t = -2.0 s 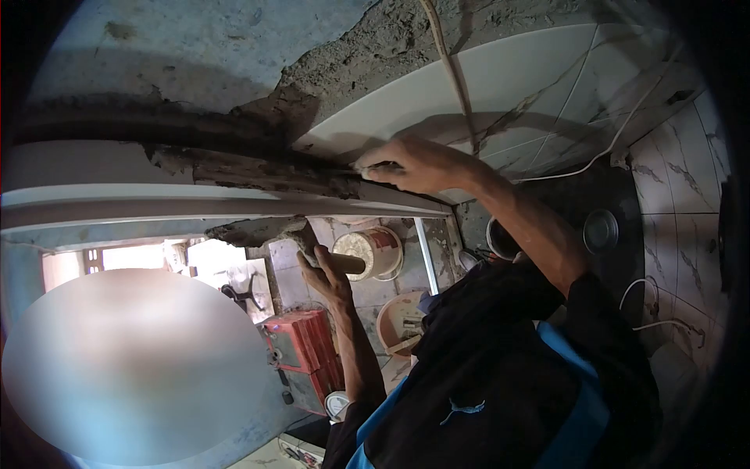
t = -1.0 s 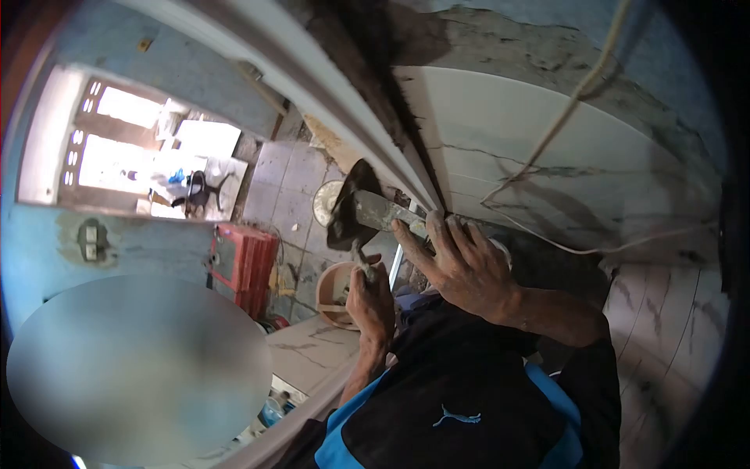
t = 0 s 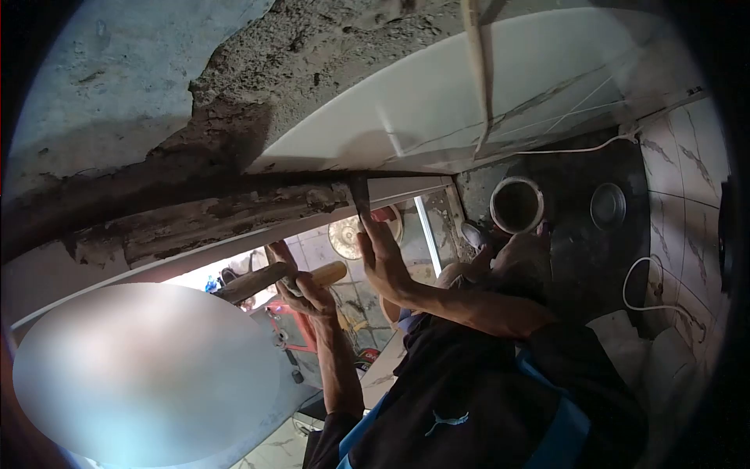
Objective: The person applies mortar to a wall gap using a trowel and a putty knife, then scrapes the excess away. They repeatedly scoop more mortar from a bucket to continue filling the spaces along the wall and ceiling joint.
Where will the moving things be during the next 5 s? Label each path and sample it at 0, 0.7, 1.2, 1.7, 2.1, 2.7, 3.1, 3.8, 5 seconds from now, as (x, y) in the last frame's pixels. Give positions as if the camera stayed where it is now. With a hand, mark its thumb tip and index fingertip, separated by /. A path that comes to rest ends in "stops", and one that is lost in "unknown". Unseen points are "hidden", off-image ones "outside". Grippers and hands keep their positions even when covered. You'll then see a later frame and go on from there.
wooden-handled mason's trowel: (270, 277) (274, 272) (272, 271) (263, 273) (316, 275) (336, 287) (334, 305) (261, 283) (270, 277)
yellow-handled putty knife: (364, 213) (402, 189) (390, 175) (395, 171) (395, 270) (342, 306) (379, 236) (361, 217) (416, 189)
left hand: (296, 276)/(278, 254) (296, 275)/(286, 259) (300, 273)/(280, 250) (303, 274)/(276, 252) (345, 294)/(336, 292) (372, 319)/(357, 315) (364, 326)/(355, 322) (286, 278)/(267, 256) (300, 268)/(294, 258)
right hand: (361, 239)/(364, 204) (407, 202)/(400, 185) (399, 185)/(391, 172) (406, 182)/(397, 172) (435, 287)/(402, 266) (384, 313)/(343, 311) (417, 257)/(374, 250) (355, 242)/(360, 214) (415, 205)/(404, 180)

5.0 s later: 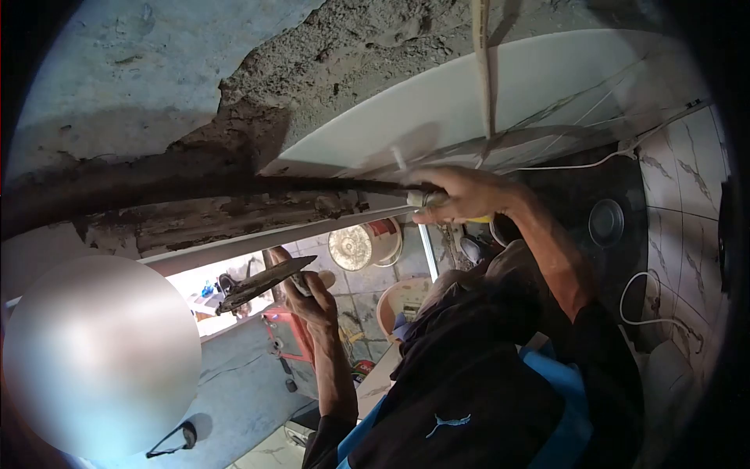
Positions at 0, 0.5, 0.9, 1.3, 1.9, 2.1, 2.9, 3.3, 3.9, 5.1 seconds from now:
wooden-handled mason's trowel: (274, 279) (276, 292) (273, 287) (277, 281) (445, 286) (486, 271) (489, 235) (488, 238) (491, 238) (500, 238)
yellow-handled putty knife: (420, 199) (392, 178) (405, 172) (440, 196) (558, 225) (544, 227) (508, 220) (514, 220) (520, 231) (531, 220)
left hand: (304, 272)/(298, 263) (306, 277)/(305, 275) (307, 275)/(309, 274) (311, 275)/(309, 270) (462, 298)/(467, 301) (500, 279)/(503, 282) (499, 235)/(497, 239) (498, 239)/(497, 242) (500, 240)/(499, 241) (509, 245)/(507, 249)
right hand: (418, 214)/(409, 190) (403, 194)/(403, 182) (411, 198)/(403, 188) (457, 210)/(447, 196) (560, 230)/(562, 221) (547, 229)/(549, 224) (512, 225)/(513, 224) (518, 216)/(520, 216) (523, 231)/(523, 227) (535, 222)/(532, 218)

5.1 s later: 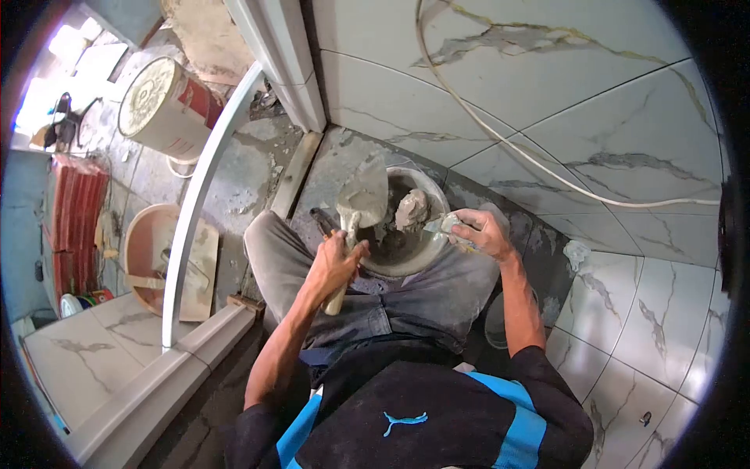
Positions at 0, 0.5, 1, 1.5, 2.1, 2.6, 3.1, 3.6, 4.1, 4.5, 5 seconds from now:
wooden-handled mason's trowel: (356, 217) (376, 235) (369, 207) hidden hidden hidden hidden hidden hidden hidden hidden
yellow-handled putty knife: (443, 224) (441, 216) (502, 197) hidden hidden hidden hidden hidden hidden hidden hidden
left hand: (366, 243)/(355, 248) (376, 273)/(368, 280) (364, 273)/(351, 283) unknown
right hand: (451, 232)/(444, 223) (442, 225)/(427, 216) (495, 207)/(502, 178) unknown

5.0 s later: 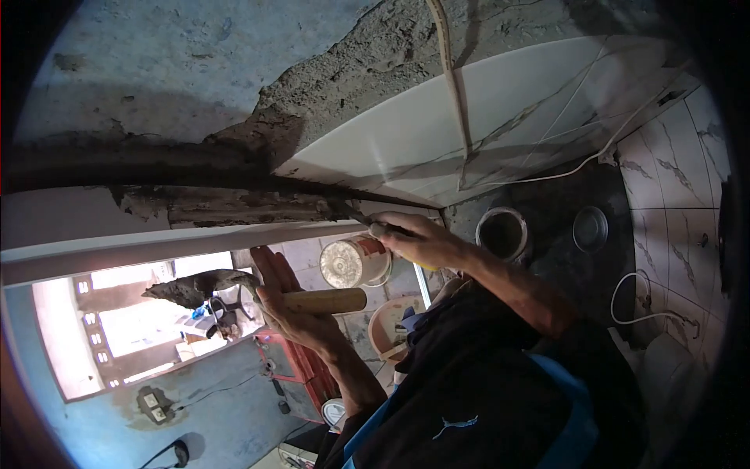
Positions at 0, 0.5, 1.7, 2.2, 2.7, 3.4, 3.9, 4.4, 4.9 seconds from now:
wooden-handled mason's trowel: (232, 284) (230, 283) (300, 315) (236, 293) (241, 281) (241, 270) stops
yellow-handled putty knife: (377, 227) (383, 220) (375, 269) (359, 240) (327, 242) (380, 228) (366, 189) (371, 197) (332, 235)
left hand: (259, 297)/(255, 261) (258, 294)/(255, 258) (343, 318)/(341, 305) (272, 299)/(263, 267) (278, 284)/(269, 261) stops
right hand: (382, 238)/(372, 222) (386, 227)/(379, 214) (407, 285)/(373, 267) (362, 245)/(358, 229) (324, 265)/(329, 228) (376, 238)/(365, 216) (371, 201)/(380, 195) (379, 206)/(380, 195) (336, 262)/(340, 226)

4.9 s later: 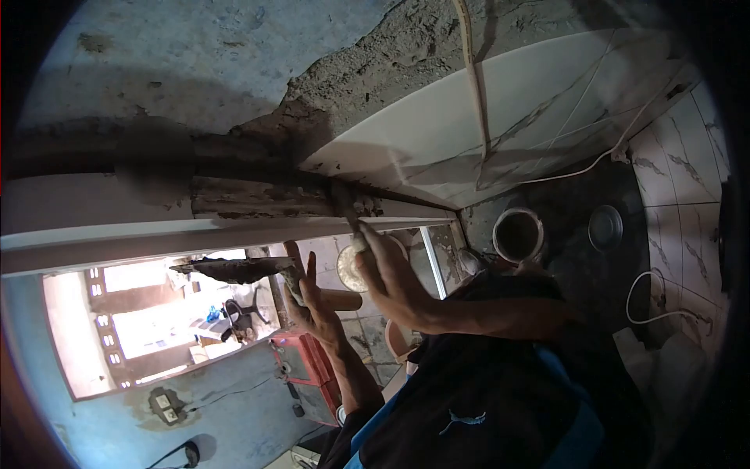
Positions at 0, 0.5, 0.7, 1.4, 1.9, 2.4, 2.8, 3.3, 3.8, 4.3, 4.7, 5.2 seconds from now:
yellow-handled putty knife: (355, 232) (347, 241) (365, 239) (373, 191) (394, 186) (391, 197) (398, 204) (407, 211) (397, 228) (410, 236) (424, 206) (400, 201)
left hand: (300, 282)/(285, 257) (301, 282)/(291, 255) (303, 283)/(293, 257) (304, 284)/(297, 259) (304, 283)/(294, 257) (303, 282)/(292, 258) (303, 284)/(293, 260) (303, 285)/(293, 262) (302, 283)/(286, 257) (304, 280)/(284, 253) (306, 281)/(292, 260) (310, 280)/(300, 261)
right hand: (359, 259)/(362, 223) (352, 263)/(350, 215) (375, 260)/(366, 229) (380, 205)/(378, 187) (401, 200)/(393, 177) (399, 209)/(395, 191) (408, 214)/(401, 195) (417, 219)/(409, 202) (401, 247)/(400, 218) (417, 248)/(411, 226) (422, 197)/(431, 208) (390, 192)/(408, 206)

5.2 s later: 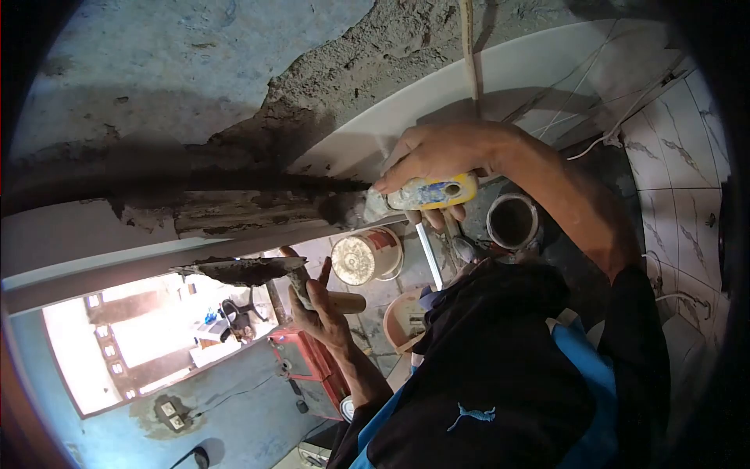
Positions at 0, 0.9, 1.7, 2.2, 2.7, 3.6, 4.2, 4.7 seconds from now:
yellow-handled putty knife: (396, 199) (345, 244) (389, 209) (370, 212) (402, 197) (392, 200) (391, 196) (353, 210)
left hand: (307, 284)/(295, 265) (303, 288)/(308, 274) (304, 287)/(289, 265) (303, 285)/(304, 273) (306, 284)/(306, 274) (304, 285)/(313, 277) (303, 286)/(308, 274) (305, 287)/(297, 268)
right hand: (385, 191)/(404, 204) (355, 277)/(354, 226) (401, 224)/(387, 199) (389, 232)/(373, 202) (419, 211)/(400, 192) (405, 218)/(386, 197) (421, 213)/(388, 188) (374, 229)/(359, 206)

